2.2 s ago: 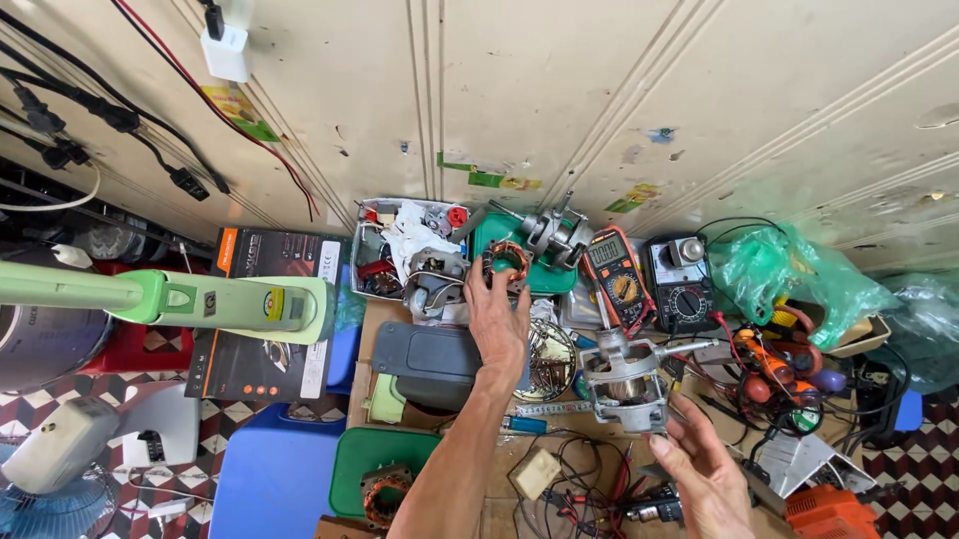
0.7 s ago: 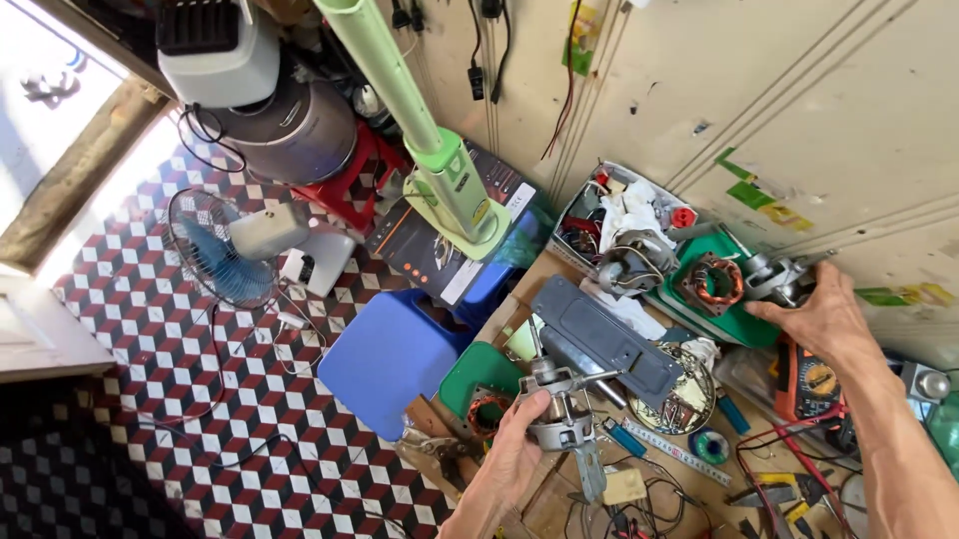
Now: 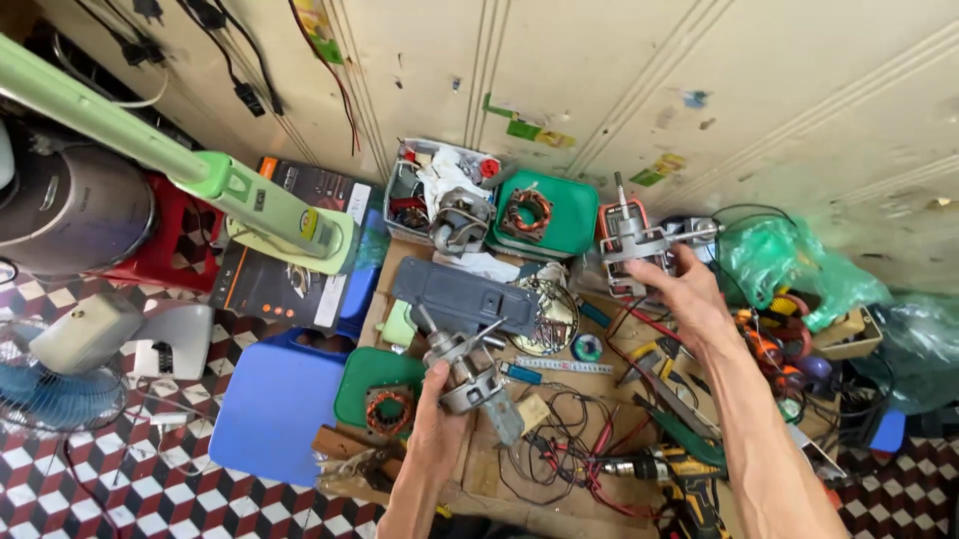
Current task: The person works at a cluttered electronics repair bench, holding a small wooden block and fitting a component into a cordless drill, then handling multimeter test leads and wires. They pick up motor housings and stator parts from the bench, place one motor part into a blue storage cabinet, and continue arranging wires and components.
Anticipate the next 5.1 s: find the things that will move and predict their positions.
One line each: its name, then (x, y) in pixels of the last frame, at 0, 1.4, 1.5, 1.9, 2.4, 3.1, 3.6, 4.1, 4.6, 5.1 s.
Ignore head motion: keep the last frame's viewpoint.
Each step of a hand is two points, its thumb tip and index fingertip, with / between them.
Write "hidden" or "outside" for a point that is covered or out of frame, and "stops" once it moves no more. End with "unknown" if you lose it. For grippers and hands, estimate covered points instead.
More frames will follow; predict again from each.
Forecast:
silver motor housing with shaft: (469, 377) outside outside outside outside outside outside outside hidden outside
silver motor housing with shaft: (637, 252) outside outside outside outside outside outside outside hidden outside
left hand: (436, 367)/(454, 357) outside outside outside unknown
right hand: (629, 271)/(648, 248) outside outside outside outside outside unknown

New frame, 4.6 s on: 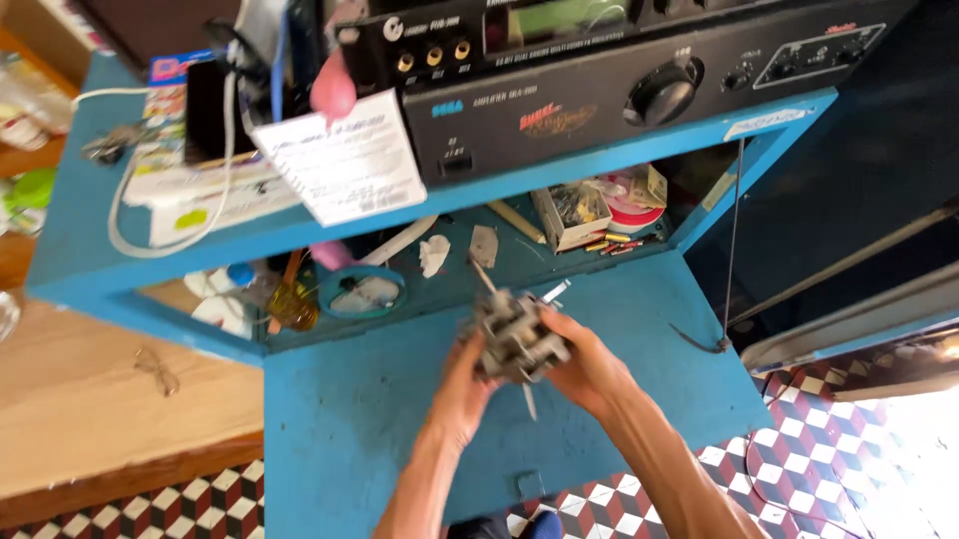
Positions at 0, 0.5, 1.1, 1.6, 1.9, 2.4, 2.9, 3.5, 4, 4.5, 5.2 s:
silver motor housing with shaft: (494, 341) (426, 356) (432, 320) (432, 320) (432, 320) hidden hidden hidden hidden hidden hidden
silver motor housing with shaft: (524, 334) (461, 318) (473, 299) (473, 299) (473, 299) hidden hidden hidden hidden hidden hidden
blue drop-down cabinet door: (509, 412) (509, 412) (509, 412) (527, 420) (471, 375) (469, 310) (629, 273) hidden hidden hidden hidden
left hand: (482, 332)/(501, 319) (403, 315)/(388, 310) (408, 325)/(399, 318) outside (501, 423)/(480, 410) (505, 270)/(500, 286) (747, 532)/outside outside unknown
right hand: (551, 314)/(524, 310) (462, 289)/(476, 270) (536, 349)/(560, 315) (670, 488)/(637, 487) (594, 365)/(571, 368) (547, 268)/(549, 251) outside unknown

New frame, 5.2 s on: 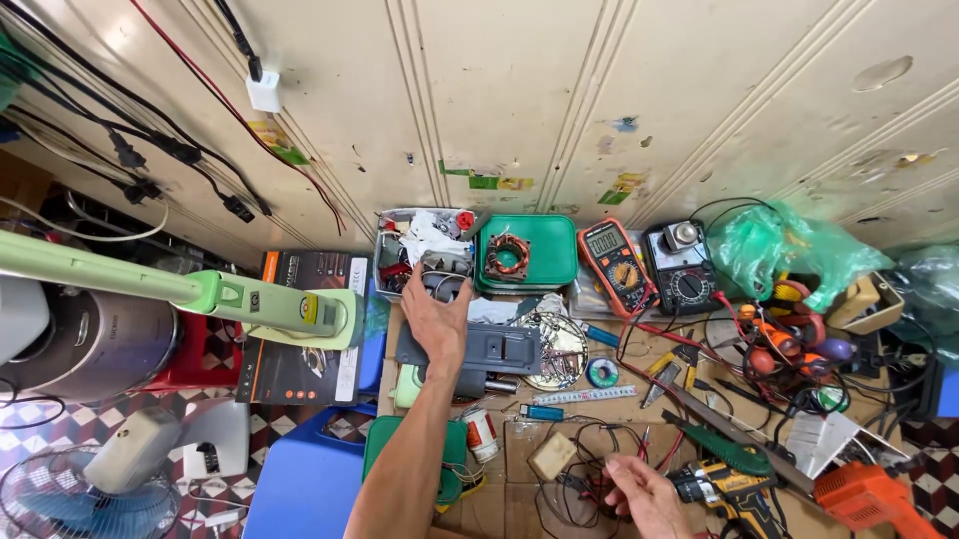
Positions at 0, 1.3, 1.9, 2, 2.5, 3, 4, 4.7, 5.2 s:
small round motor with wires: (444, 279) hidden (576, 232) stops
small coil of pink wire: hidden hidden hidden hidden (447, 293) (439, 289) (479, 312) (595, 346) (593, 419)
left hand: (469, 283)/(418, 264) (583, 243)/(570, 199) (459, 286)/(449, 262) (454, 282)/(444, 262) (420, 256)/(416, 240) (417, 262)/(415, 235) (452, 318)/(459, 306) (469, 348)/(487, 364) (569, 422)/(572, 411)
right hand: (617, 466)/(609, 463) (607, 460)/(608, 457) (525, 436)/(528, 428) (516, 443)/(521, 434) (483, 371)/(483, 364) (444, 290)/(449, 284) (492, 316)/(487, 322) (597, 354)/(583, 360) (639, 432)/(602, 445)

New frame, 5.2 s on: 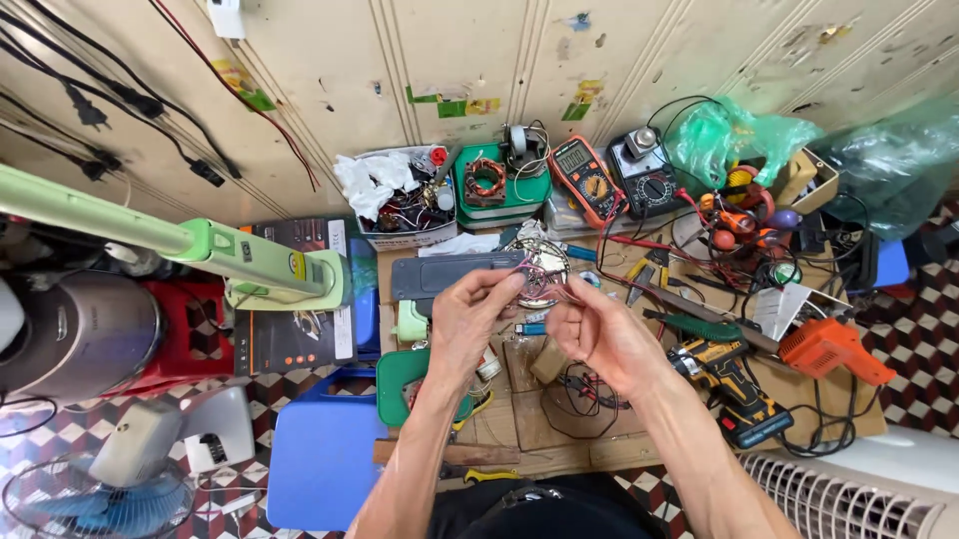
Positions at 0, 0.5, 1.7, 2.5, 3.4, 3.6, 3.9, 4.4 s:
small coil of pink wire: (539, 281) (531, 310) (532, 360) (449, 322) (471, 338) (471, 321) (517, 321) (511, 326)
left hand: (516, 280)/(519, 276) (519, 315)/(524, 314) (533, 337)/(541, 338) (421, 312)/(430, 304) (459, 318)/(459, 315) (435, 287)/(443, 293) (390, 222)/(389, 220) (392, 180)/(385, 168)
right hand: (578, 279)/(548, 298) (589, 304)/(576, 293) (608, 244)/(598, 255) (514, 327)/(506, 295) (486, 330)/(478, 337) (488, 320)/(478, 330) (526, 313)/(518, 318) (522, 317)/(512, 322)

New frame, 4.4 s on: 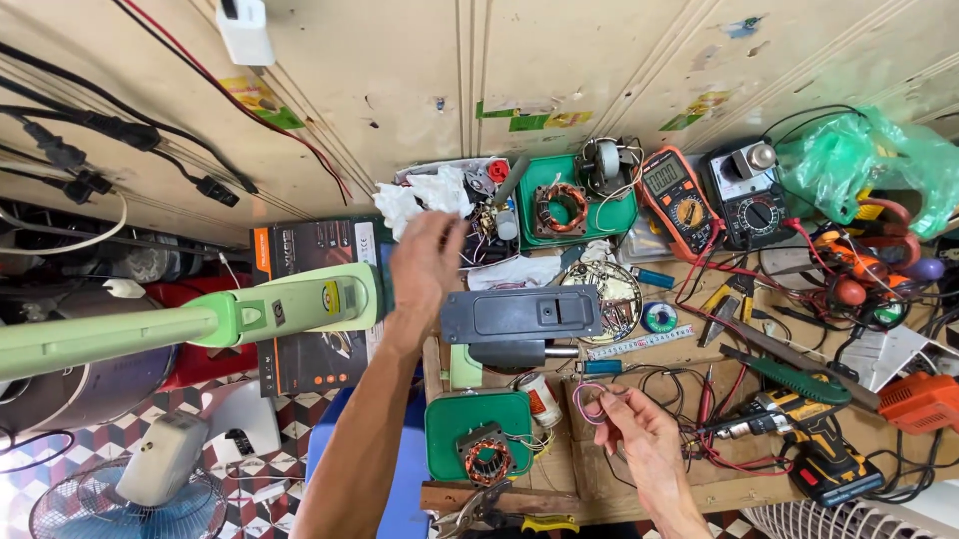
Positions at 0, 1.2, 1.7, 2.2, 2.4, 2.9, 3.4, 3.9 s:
crumpled white tissue: (423, 198) (444, 174) (455, 178) (463, 189) (465, 191) (460, 178) stops
small coil of pink wire: (592, 403) (568, 405) (565, 410) (555, 406) (528, 388) (514, 378) (545, 392) (569, 404)
left hand: (457, 229)/(450, 215) (468, 192)/(459, 182) (471, 193)/(467, 155) (462, 185)/(459, 170) (454, 184)/(464, 170) (443, 174)/(443, 173) (469, 227)/(466, 217) (480, 198)/(473, 202)
right hand: (610, 399)/(596, 401) (587, 399)/(575, 403) (582, 404)/(572, 404) (573, 399)/(562, 399) (545, 383)/(533, 381) (531, 374)/(519, 373) (560, 387)/(548, 387) (586, 401)/(571, 412)

